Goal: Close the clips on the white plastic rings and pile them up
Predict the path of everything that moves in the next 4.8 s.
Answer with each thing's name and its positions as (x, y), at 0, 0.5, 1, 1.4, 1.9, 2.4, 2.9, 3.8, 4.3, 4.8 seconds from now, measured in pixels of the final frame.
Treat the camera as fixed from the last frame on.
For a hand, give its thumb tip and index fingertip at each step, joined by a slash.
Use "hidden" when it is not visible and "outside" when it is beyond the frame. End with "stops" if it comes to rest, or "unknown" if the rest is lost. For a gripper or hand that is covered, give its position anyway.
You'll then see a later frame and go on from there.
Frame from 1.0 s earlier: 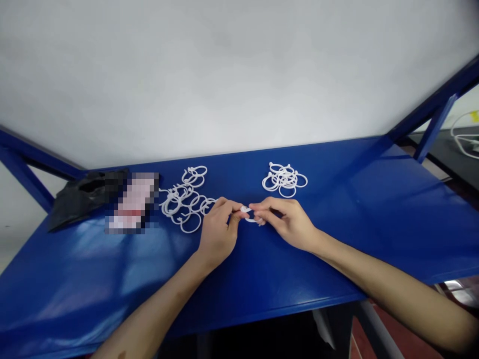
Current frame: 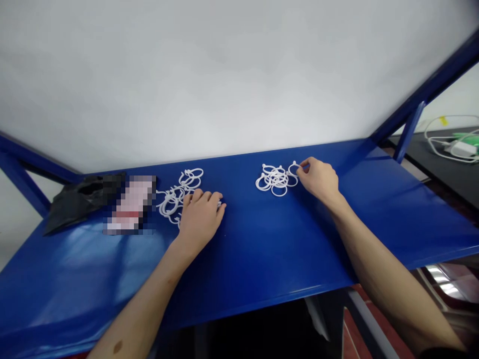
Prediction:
white plastic clip ring: hidden hidden (231, 206) (240, 211) (247, 206) (248, 201) (245, 213) (292, 176) (290, 178) hidden
white plastic clip ring: hidden hidden (228, 208) (239, 214) (240, 212) (226, 206) (226, 208) (227, 212) (238, 209) (245, 208)
left hand: (224, 203)/(221, 198) (221, 195)/(221, 192) (228, 193)/(234, 194) (236, 198)/(241, 199) (242, 206)/(243, 198) (227, 200)/(236, 197) (239, 207)/(244, 211) (226, 205)/(226, 205) (230, 203)/(227, 209) (240, 204)/(240, 207)
right hand: (301, 170)/(301, 167) (295, 167)/(299, 169) (247, 211)/(243, 195) (249, 208)/(245, 204) (253, 201)/(249, 199) (255, 197)/(251, 194) (250, 215)/(246, 216) (301, 174)/(298, 174) (290, 172)/(290, 172) (250, 207)/(245, 204)

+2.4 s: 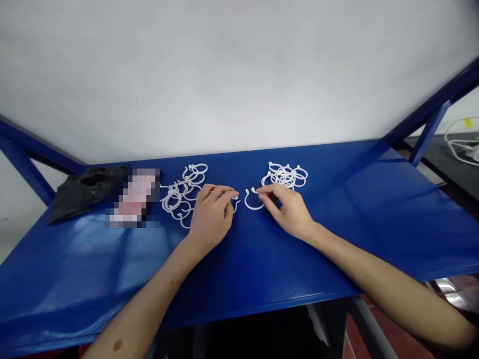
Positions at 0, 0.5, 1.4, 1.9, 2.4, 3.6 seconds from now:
white plastic clip ring: (254, 200) (250, 212) (300, 176) (298, 178) hidden hidden
white plastic clip ring: (231, 204) (230, 207) (230, 210) (242, 207) (250, 208) (289, 192)
left hand: (232, 198)/(241, 195) (243, 206)/(249, 210) (230, 202)/(229, 203) (234, 201)/(231, 207) (245, 203)/(245, 206) (214, 198)/(222, 192)
right hand: (261, 196)/(257, 193) (256, 215)/(251, 216) (310, 174)/(306, 174) (298, 172)/(298, 171) (256, 207)/(250, 204) (302, 192)/(296, 198)

